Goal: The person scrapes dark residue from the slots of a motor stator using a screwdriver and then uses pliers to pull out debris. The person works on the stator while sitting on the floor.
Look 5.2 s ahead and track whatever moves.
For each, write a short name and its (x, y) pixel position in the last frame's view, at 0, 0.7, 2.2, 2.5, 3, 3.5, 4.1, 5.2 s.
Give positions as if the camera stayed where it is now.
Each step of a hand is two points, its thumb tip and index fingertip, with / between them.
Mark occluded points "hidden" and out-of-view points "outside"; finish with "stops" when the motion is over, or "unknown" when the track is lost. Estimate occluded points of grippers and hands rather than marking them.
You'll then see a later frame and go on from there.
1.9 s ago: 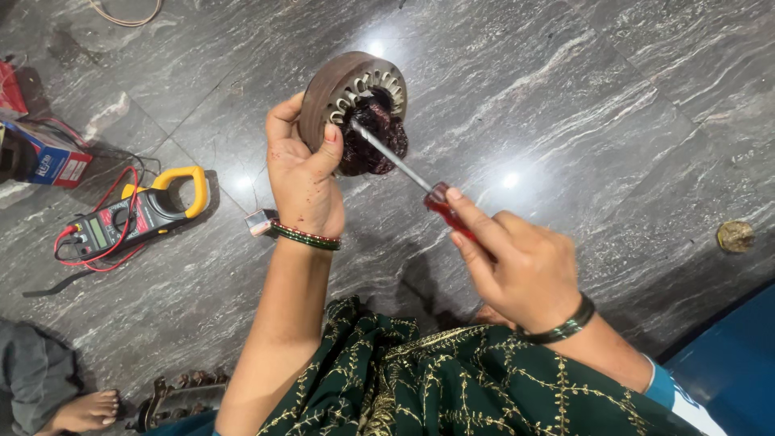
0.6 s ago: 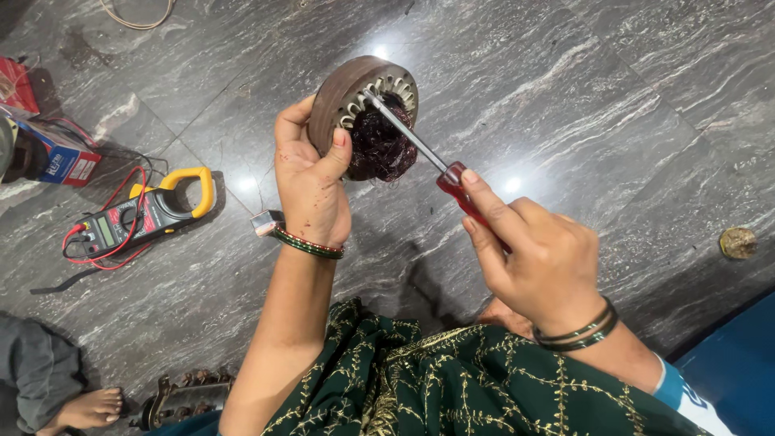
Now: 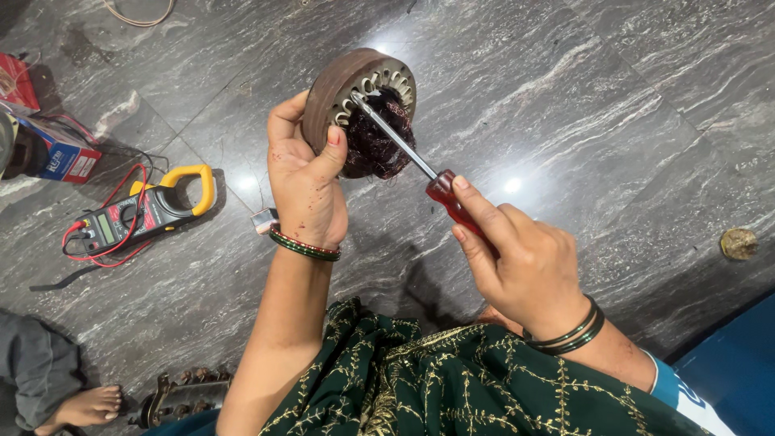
round motor stator with dark windings: (361, 111) (338, 118) (371, 179) (372, 180) (380, 183) (380, 180) (380, 156) (398, 139)
red-handled screwdriver: (438, 182) (437, 146) (400, 180) (400, 202) (398, 195) (401, 208) (407, 177) (437, 192)
left hand: (343, 128)/(310, 95) (343, 137)/(308, 102) (361, 178)/(343, 158) (364, 190)/(349, 166) (372, 196)/(353, 172) (369, 203)/(358, 178) (376, 181)/(358, 150) (389, 164)/(373, 127)
right hand: (456, 229)/(458, 180) (474, 189)/(454, 141) (417, 186)/(410, 176) (408, 231)/(408, 192) (405, 219)/(403, 182) (406, 234)/(406, 192) (417, 196)/(424, 183) (452, 228)/(452, 188)

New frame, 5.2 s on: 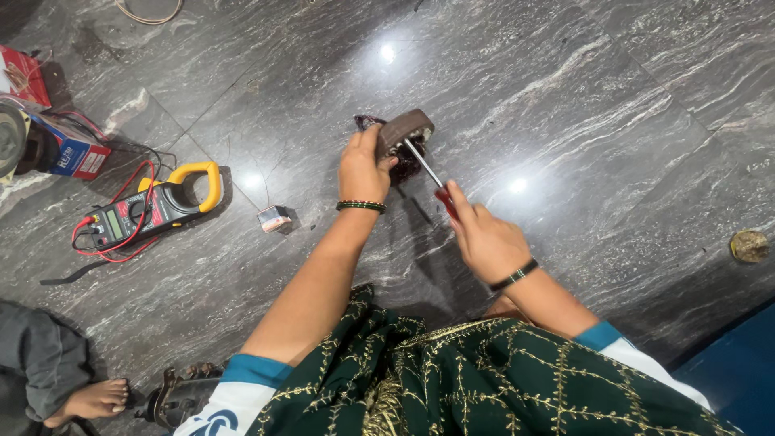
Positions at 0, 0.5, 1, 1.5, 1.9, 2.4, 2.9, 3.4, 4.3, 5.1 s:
round motor stator with dark windings: (403, 138) (393, 163) (387, 161) (399, 152) (411, 156) (376, 179) (376, 183) (382, 173) (389, 174) (388, 176)
red-handled screwdriver: (442, 191) (446, 200) (446, 224) (446, 224) (446, 224) (446, 224) (439, 190) stops
left hand: (394, 162)/(379, 126) (387, 169)/(361, 147) (381, 166)/(359, 147) (398, 154)/(377, 129) (409, 159)/(382, 134) (368, 180)/(343, 168) (361, 183)/(341, 164) (379, 187)/(357, 141) (384, 195)/(371, 144) (384, 197)/(369, 146)
right hand: (457, 228)/(458, 187) (456, 187)/(458, 180) (393, 157)/(394, 136) (409, 137)/(417, 131) (422, 142)/(430, 137) (439, 216)/(460, 189) (462, 213)/(451, 191) (457, 202)/(450, 175) (450, 200)/(446, 181) (452, 209)/(444, 188)

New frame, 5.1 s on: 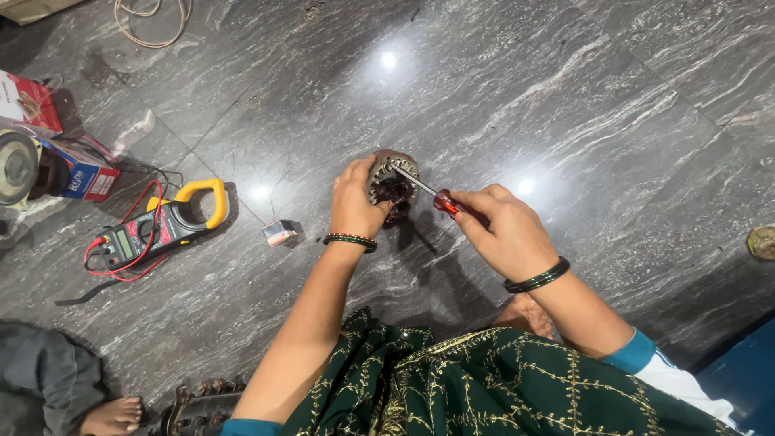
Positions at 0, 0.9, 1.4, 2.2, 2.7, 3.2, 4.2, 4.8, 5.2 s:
left hand: (389, 205)/(372, 155) (390, 203)/(378, 152) (389, 205)/(377, 154) (383, 177)/(369, 158) (382, 168)/(370, 158) (383, 174)/(371, 161) stops
right hand: (457, 216)/(449, 195) (463, 211)/(457, 191) (455, 221)/(451, 200) (444, 247)/(442, 219) (456, 242)/(455, 217) (452, 234)/(448, 207) stops

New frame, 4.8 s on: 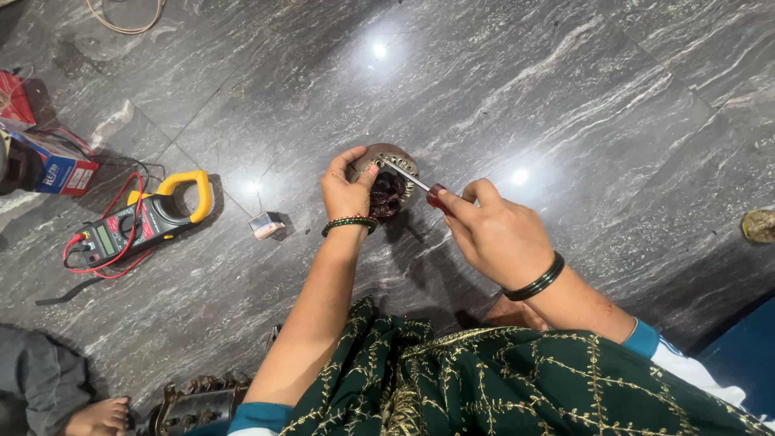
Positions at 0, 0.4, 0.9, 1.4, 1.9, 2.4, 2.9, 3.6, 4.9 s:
red-handled screwdriver: (434, 194) (430, 197) (430, 205) (438, 226) (433, 218) (431, 218) (440, 215) (434, 209) (435, 212)
left hand: (375, 168)/(364, 150) (375, 167)/(366, 151) (374, 168)/(367, 157) (376, 172)/(367, 161) (374, 170)/(364, 163) (371, 172)/(360, 165) stops
right hand: (447, 220)/(438, 196) (443, 224)/(436, 196) (444, 224)/(440, 203) (460, 246)/(451, 223) (446, 238)/(444, 212) (446, 243)/(442, 215) (456, 245)/(452, 215) (447, 236)/(443, 207) (454, 236)/(446, 207)

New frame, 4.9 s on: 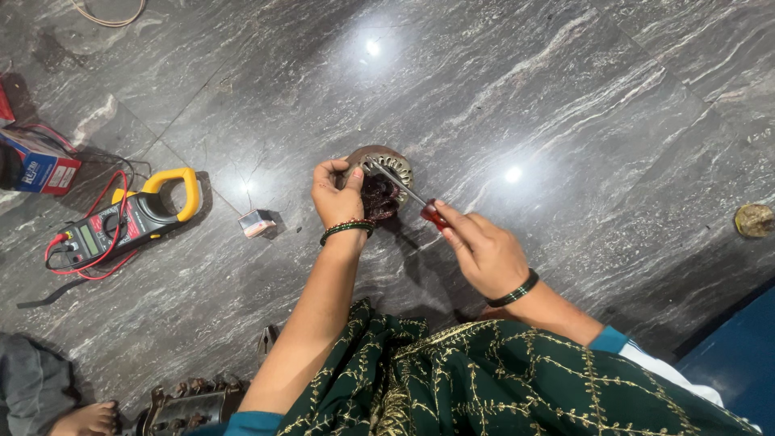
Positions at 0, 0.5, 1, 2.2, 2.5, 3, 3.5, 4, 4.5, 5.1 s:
round motor stator with dark windings: (378, 180) (377, 184) (379, 193) (401, 199) (399, 195) (401, 188) stops
red-handled screwdriver: (429, 208) (436, 210) (424, 154) stops
left hand: (360, 170)/(347, 164) (357, 171)/(342, 163) (362, 193)/(347, 182) (387, 204)/(383, 202) (385, 196)/(382, 194) (386, 191)/(384, 189) (388, 186)/(386, 182) (396, 173)/(397, 179) (394, 177)/(391, 184) (395, 182)/(387, 180)
right hand: (448, 233)/(440, 204) (451, 228)/(446, 201) (429, 196)/(430, 182) (409, 205)/(412, 190) (407, 195)/(411, 183) (397, 218)/(407, 159) (407, 208)/(415, 160) (405, 208)/(416, 162) stops

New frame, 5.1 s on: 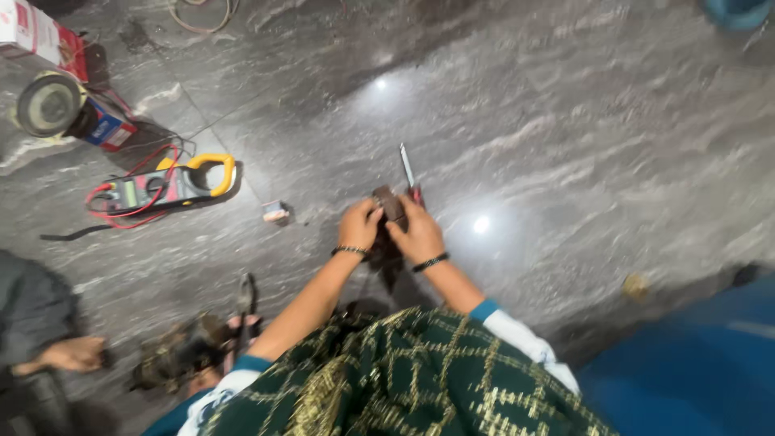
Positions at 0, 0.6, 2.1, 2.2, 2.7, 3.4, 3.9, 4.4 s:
round motor stator with dark windings: (389, 208) (388, 204) (387, 184) (385, 189) (388, 194) (387, 195) stops
pink-handled pliers: (245, 315) (245, 315) (245, 315) (245, 315) (268, 289) (330, 224) (407, 189) (444, 158)
left hand: (385, 204)/(378, 202) (378, 203)/(376, 203) (243, 220)/(225, 205) (237, 242)/(220, 236) (282, 278)/(263, 262) (293, 214)/(291, 201) (387, 202)/(386, 217) (388, 200)/(372, 216)
right hand: (388, 222)/(401, 192) (383, 216)/(394, 183) (380, 209)/(371, 183) (380, 213)/(365, 189) (370, 233)/(364, 208) (360, 264)/(364, 239) (404, 248)/(404, 240) (410, 246)/(416, 229)

